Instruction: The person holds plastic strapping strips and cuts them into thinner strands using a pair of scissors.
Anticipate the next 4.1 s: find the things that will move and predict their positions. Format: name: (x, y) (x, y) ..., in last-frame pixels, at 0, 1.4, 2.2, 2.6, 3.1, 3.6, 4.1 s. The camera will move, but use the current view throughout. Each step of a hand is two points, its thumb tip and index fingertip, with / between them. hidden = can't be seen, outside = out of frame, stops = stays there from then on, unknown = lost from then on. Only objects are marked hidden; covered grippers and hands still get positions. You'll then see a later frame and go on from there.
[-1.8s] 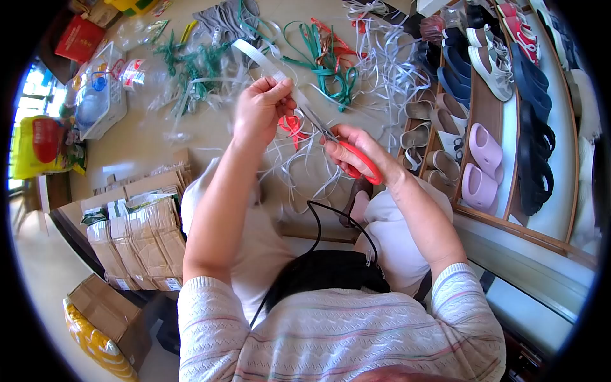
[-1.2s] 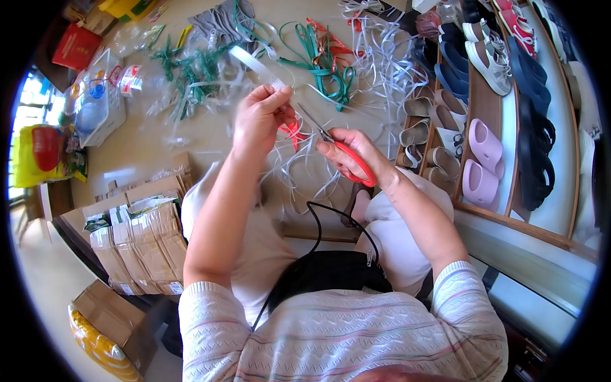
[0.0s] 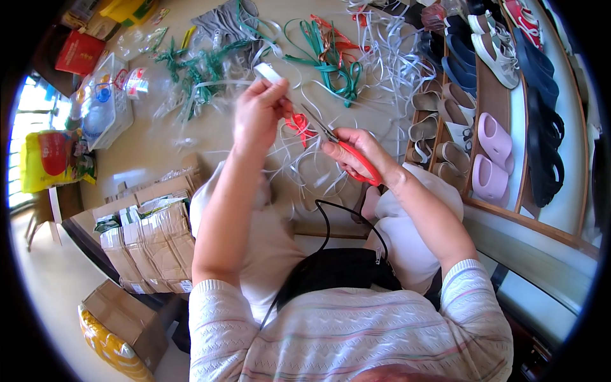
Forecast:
white plastic strapping strip: (275, 77) (273, 77) (274, 75) (276, 77) (268, 75) (296, 85) (298, 84)
left hand: (283, 80)/(281, 87) (280, 77)/(275, 84) (279, 76)/(275, 80) (284, 80)/(281, 82) (276, 77)/(274, 80) (305, 89)/(303, 91) (305, 87)/(304, 88)
right hand: (322, 148)/(324, 153) (322, 147)/(328, 152) (330, 143)/(329, 144) (333, 141)/(331, 145) (335, 147)/(332, 151) (337, 141)/(333, 149) (336, 139)/(330, 140)

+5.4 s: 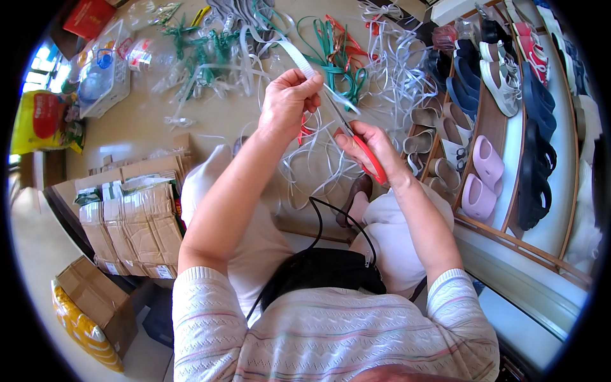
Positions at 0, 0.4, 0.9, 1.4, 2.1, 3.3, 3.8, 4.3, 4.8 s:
white plastic strapping strip: (307, 70) (307, 70) (308, 70) (306, 67) (302, 65) (288, 52) (293, 51) (296, 56) (306, 60)
left hand: (319, 77)/(316, 77) (315, 74)/(312, 79) (319, 76)/(317, 81) (315, 72)/(316, 77) (310, 70)/(309, 73) (298, 57)/(295, 63) (301, 56)/(301, 59) (305, 61)/(302, 66) (312, 65)/(309, 70)

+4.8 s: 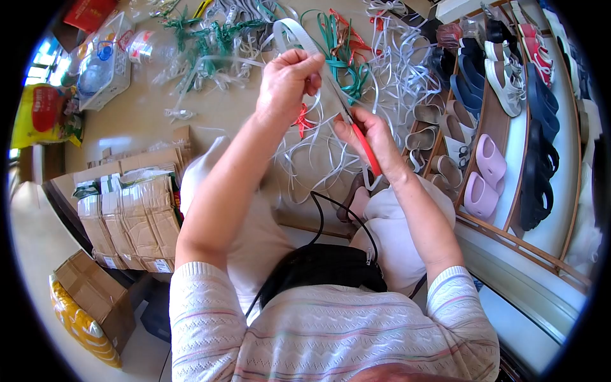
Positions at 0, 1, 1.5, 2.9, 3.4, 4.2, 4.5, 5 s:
white plastic strapping strip: (312, 51) (309, 50) (309, 50) (299, 45) (299, 44) (298, 46) (309, 52) (312, 54)
left hand: (319, 56)/(316, 60) (316, 52)/(321, 56) (314, 53)/(319, 55) (304, 45)/(303, 48) (306, 47)/(303, 51) (302, 47)/(301, 50) (312, 54)/(310, 59) (314, 54)/(311, 60)
right hand: (333, 128)/(339, 128) (335, 130)/(348, 134) (336, 130)/(346, 133) (335, 128)/(340, 122) (338, 129)/(349, 131) (334, 132)/(348, 137) (333, 126)/(344, 130) (332, 127)/(340, 131)

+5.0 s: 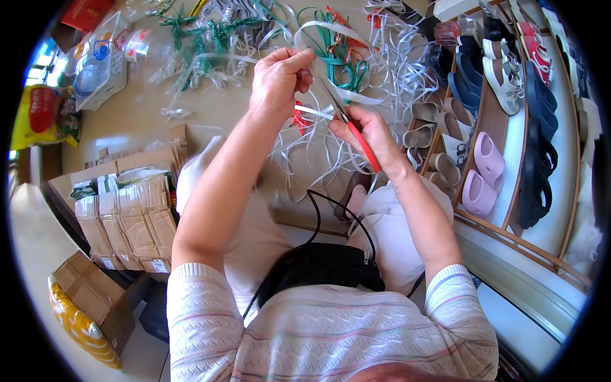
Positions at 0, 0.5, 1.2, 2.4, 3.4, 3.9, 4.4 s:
white plastic strapping strip: (308, 52) (309, 49) (283, 36) (304, 49) (313, 56) (310, 47) (319, 48)
left hand: (311, 51)/(308, 58) (313, 51)/(308, 60) (291, 35)/(302, 51) (312, 51)/(308, 64) (321, 61)/(317, 71) (314, 55)/(313, 63) (318, 55)/(316, 65)
right hand: (330, 125)/(337, 129) (330, 126)/(335, 125) (334, 130)/(336, 127) (336, 126)/(337, 124) (336, 123)/(335, 120) (340, 125)/(333, 128) (352, 119)/(340, 132)

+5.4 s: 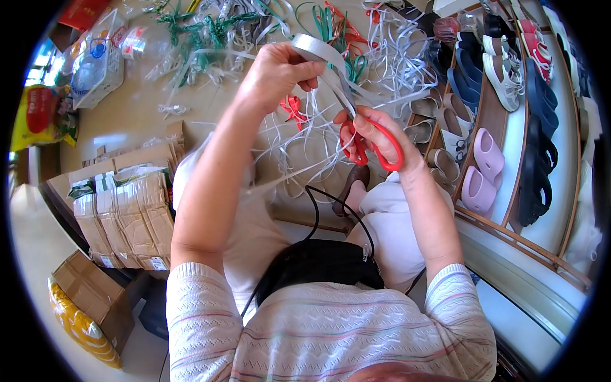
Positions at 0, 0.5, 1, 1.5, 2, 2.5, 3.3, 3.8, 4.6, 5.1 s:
red-handled scissors: (358, 120) (362, 123) (360, 120) (358, 119) (357, 120) (358, 120) (355, 123) (355, 125) (352, 130) (352, 131)
white plastic strapping strip: (320, 53) (315, 60) (322, 56) (325, 51) (321, 47) (323, 56) (320, 55) (314, 48) (285, 33) (299, 46)
left hand: (320, 68)/(321, 63) (320, 70)/(324, 63) (322, 73)/(325, 68) (329, 74)/(328, 70) (324, 65)/(321, 64) (324, 67)/(323, 68) (320, 63)/(319, 64) (317, 61)/(315, 65) (290, 35)/(292, 64) (308, 49)/(303, 76)
right hand: (358, 117)/(341, 124) (358, 122)/(343, 127) (351, 124)/(343, 129) (350, 123)/(343, 130) (346, 123)/(341, 131) (348, 123)/(343, 132) (349, 124)/(340, 134) (343, 127)/(343, 136) (340, 130)/(333, 134) (342, 130)/(330, 129)

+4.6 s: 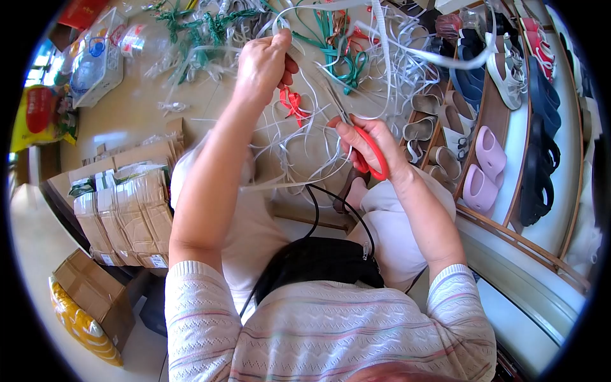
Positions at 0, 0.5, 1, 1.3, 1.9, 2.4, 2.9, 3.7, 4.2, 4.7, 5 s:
red-handled scissors: (351, 127) (352, 129) (354, 126) (356, 128) (349, 135) (363, 142) (393, 86) (435, 92) (451, 101) (377, 129) (374, 130)
white plastic strapping strip: (283, 29) (297, 41) (298, 36) (296, 36) (290, 41) (278, 33) (313, 47) (239, 30) (258, 42) (289, 8) (288, 9)
left hand: (288, 31)/(291, 60) (307, 45)/(301, 72) (307, 40)/(306, 67) (304, 41)/(306, 68) (293, 42)/(307, 57) (279, 42)/(286, 40) (316, 59)/(313, 55) (217, 14)/(233, 2) (246, 9)/(257, 5) (279, 17)/(284, 8) (281, 19)/(287, 9)
right hand: (339, 128)/(332, 131) (341, 127)/(330, 126) (350, 126)/(336, 131) (343, 125)/(336, 133) (349, 126)/(328, 140) (362, 138)/(347, 151) (384, 79)/(370, 69) (426, 83)/(425, 80) (452, 99)/(435, 95) (373, 144)/(365, 140) (369, 144)/(362, 140)

